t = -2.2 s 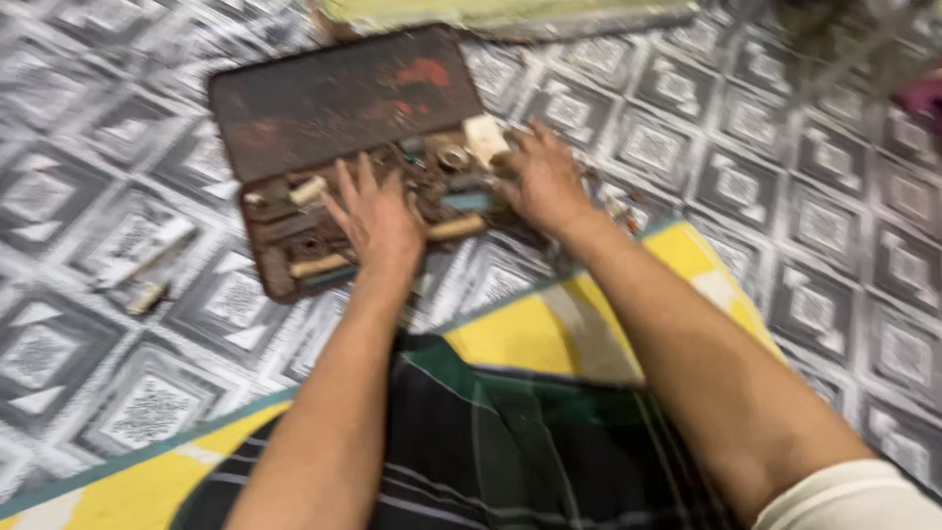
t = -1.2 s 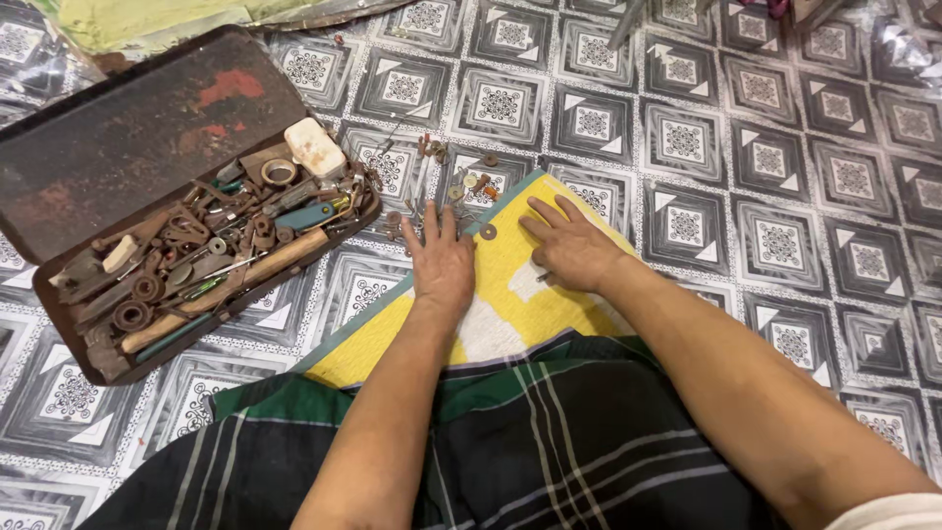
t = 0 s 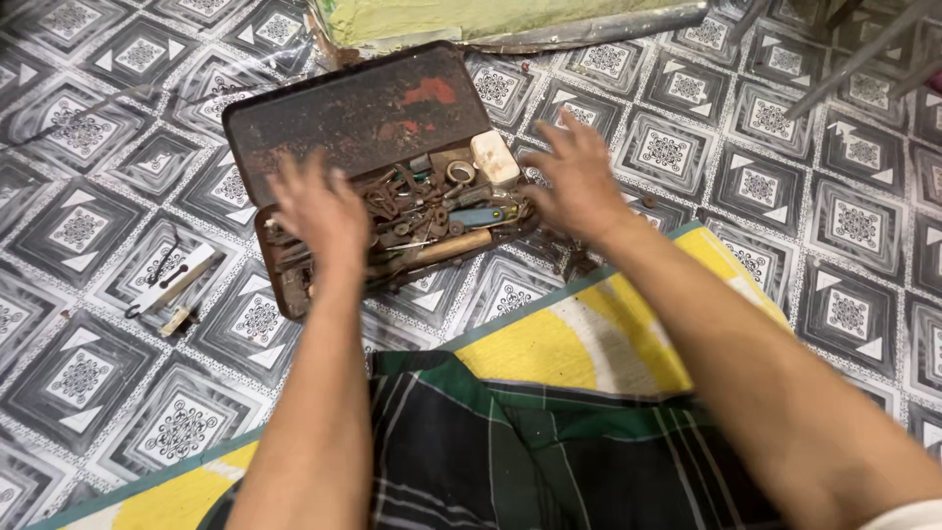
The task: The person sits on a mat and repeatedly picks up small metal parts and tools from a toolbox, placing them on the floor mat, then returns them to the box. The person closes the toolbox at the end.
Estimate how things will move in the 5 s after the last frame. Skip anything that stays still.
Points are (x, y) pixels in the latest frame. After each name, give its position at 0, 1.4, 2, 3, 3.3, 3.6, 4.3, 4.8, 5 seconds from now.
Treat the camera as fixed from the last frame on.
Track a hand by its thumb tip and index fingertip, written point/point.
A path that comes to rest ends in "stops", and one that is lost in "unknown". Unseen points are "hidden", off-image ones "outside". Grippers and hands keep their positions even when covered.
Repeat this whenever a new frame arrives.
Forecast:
rusty flat washer: (658, 253) (658, 253) (658, 253) (658, 253) (658, 253) (658, 253) (658, 253) (686, 251) hidden
left hand: (340, 172)/(325, 149) (558, 249)/(566, 226) (561, 253)/(564, 257) (477, 180)/(478, 168) (472, 195)/(467, 176) (538, 243)/(538, 208) (567, 269)/(568, 256) (568, 268)/(570, 270) (553, 258)/(558, 259)
right hand: (523, 194)/(523, 163) (591, 269)/(602, 235) (592, 254)/(596, 237) (517, 184)/(522, 165) (566, 187)/(571, 165) (638, 230)/(650, 189) (649, 273)/(657, 246) (652, 271)/(660, 258) (637, 252)/(643, 243)

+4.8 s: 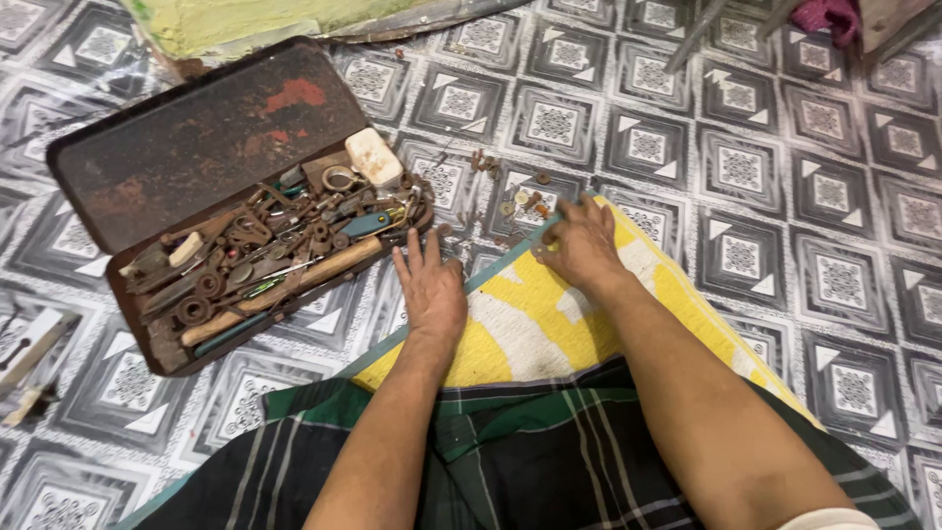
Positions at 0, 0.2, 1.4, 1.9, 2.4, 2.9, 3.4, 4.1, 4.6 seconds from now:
left hand: (453, 274)/(458, 275) (433, 267)/(439, 267) (423, 281)/(430, 251) (460, 255)/(454, 240) (452, 255)/(451, 259) (454, 260)/(451, 262) (456, 255)/(453, 226) (452, 266)/(449, 269) (377, 225)/(379, 225)
right hand: (537, 262)/(544, 247) (519, 246)/(526, 234) (474, 276)/(481, 247) (471, 254)/(474, 244) (472, 264)/(480, 254) (457, 229)/(468, 221) (402, 203)/(410, 178) (496, 257)/(502, 241) (474, 248)/(485, 240)

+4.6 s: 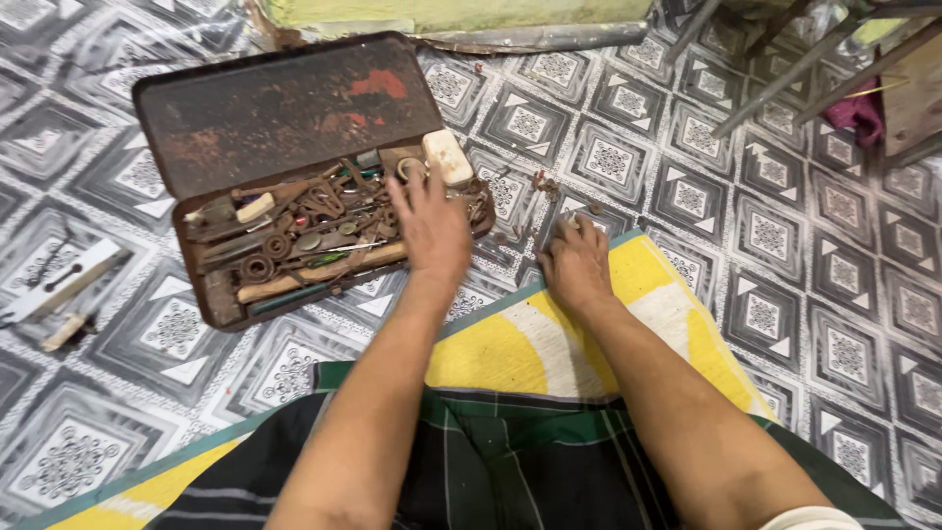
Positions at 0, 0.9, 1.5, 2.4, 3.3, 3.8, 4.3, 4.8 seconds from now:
left hand: (455, 217)/(455, 218) (472, 246)/(474, 220) (515, 269)/(514, 250) (520, 186)/(513, 174) (548, 177)/(541, 177) (496, 187)/(490, 181) (348, 194)/(344, 185) (407, 218)/(397, 191)
right hand: (539, 256)/(548, 250) (638, 267)/(643, 235) (639, 281)/(646, 245) (565, 198)/(579, 175) (564, 200)/(569, 188) (541, 189)/(549, 178) (417, 200)/(421, 176) (517, 190)/(527, 166)

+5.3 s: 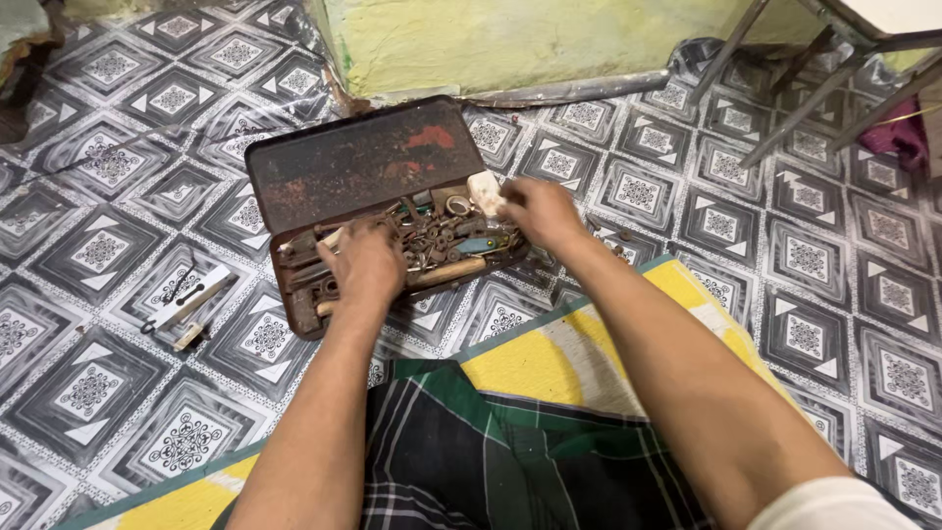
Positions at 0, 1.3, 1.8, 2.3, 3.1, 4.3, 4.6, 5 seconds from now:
left hand: (391, 261)/(392, 236) (511, 232)/(514, 214) (530, 213)/(517, 200) (548, 224)/(535, 210) (427, 206)/(419, 194) (352, 231)/(349, 217) (483, 231)/(482, 202) (554, 284)/(552, 277)
right hand: (501, 212)/(503, 196) (596, 235)/(604, 204) (557, 208)/(537, 193) (568, 229)/(572, 220) (586, 208)/(592, 196) (508, 204)/(506, 180) (662, 236)/(669, 203) (639, 275)/(641, 246)

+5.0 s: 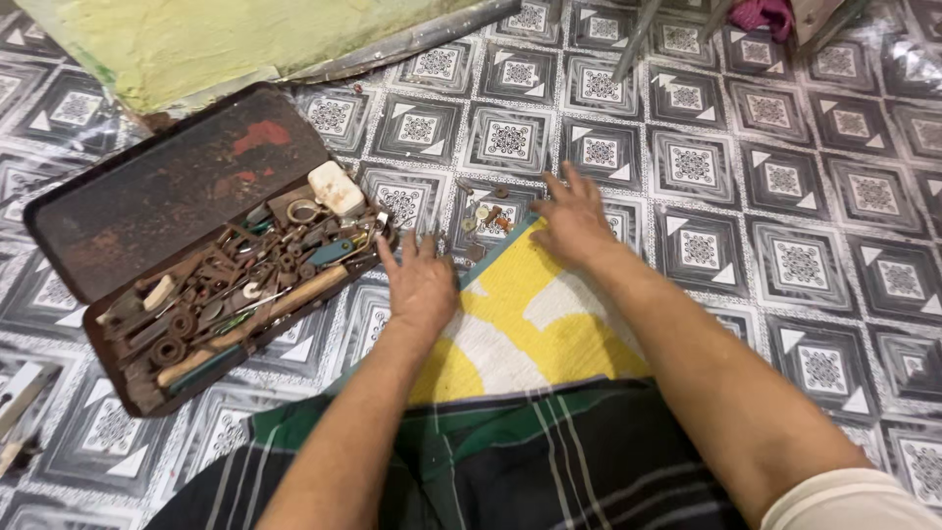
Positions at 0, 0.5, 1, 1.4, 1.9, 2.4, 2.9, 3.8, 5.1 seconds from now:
left hand: (443, 278)/(443, 270) (488, 257)/(472, 247) (478, 233)/(479, 232) (468, 198)/(476, 195) (479, 204)/(480, 199) (349, 222)/(350, 227) (140, 311)/(146, 300) (320, 319)/(316, 287) (405, 275)/(401, 276)
right hand: (533, 244)/(531, 212) (503, 225)/(502, 215) (512, 200)/(516, 192) (509, 201)/(514, 196) (520, 202)/(522, 193) (463, 175)/(462, 143) (213, 259)/(199, 231) (484, 251)/(483, 215) (426, 272)/(459, 236)

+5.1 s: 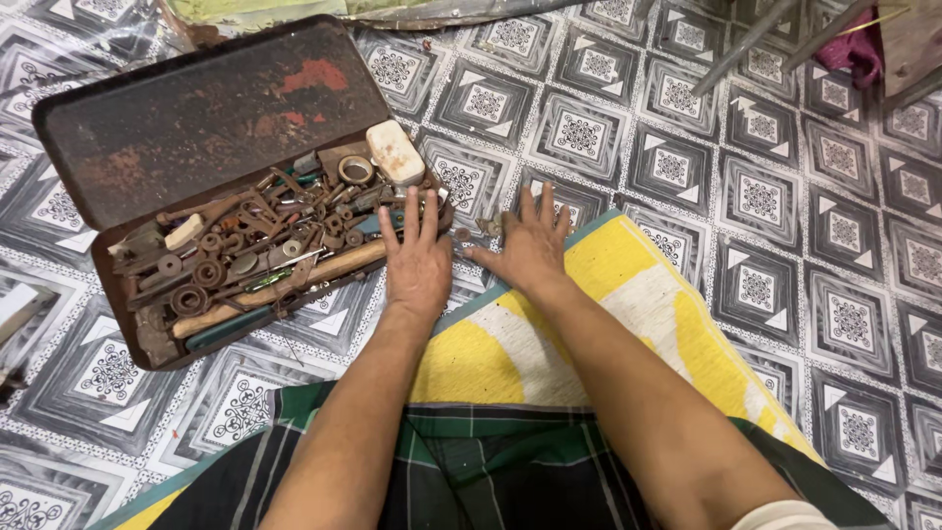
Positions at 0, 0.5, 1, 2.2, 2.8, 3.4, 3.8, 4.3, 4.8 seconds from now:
left hand: (440, 255)/(435, 255) (447, 259)/(458, 238) (422, 276)/(441, 237) (407, 292)/(421, 240) (174, 281)/(126, 223) (253, 258)/(223, 191) (430, 298)/(429, 268) (463, 278)/(463, 264) (466, 277)/(465, 277)
right hand: (466, 256)/(503, 223) (465, 252)/(476, 235) (469, 246)/(477, 234) (489, 244)/(495, 235) (212, 233)/(207, 216) (367, 213)/(365, 167) (532, 253)/(540, 213) (527, 254)/(527, 224) (514, 247)/(513, 229)

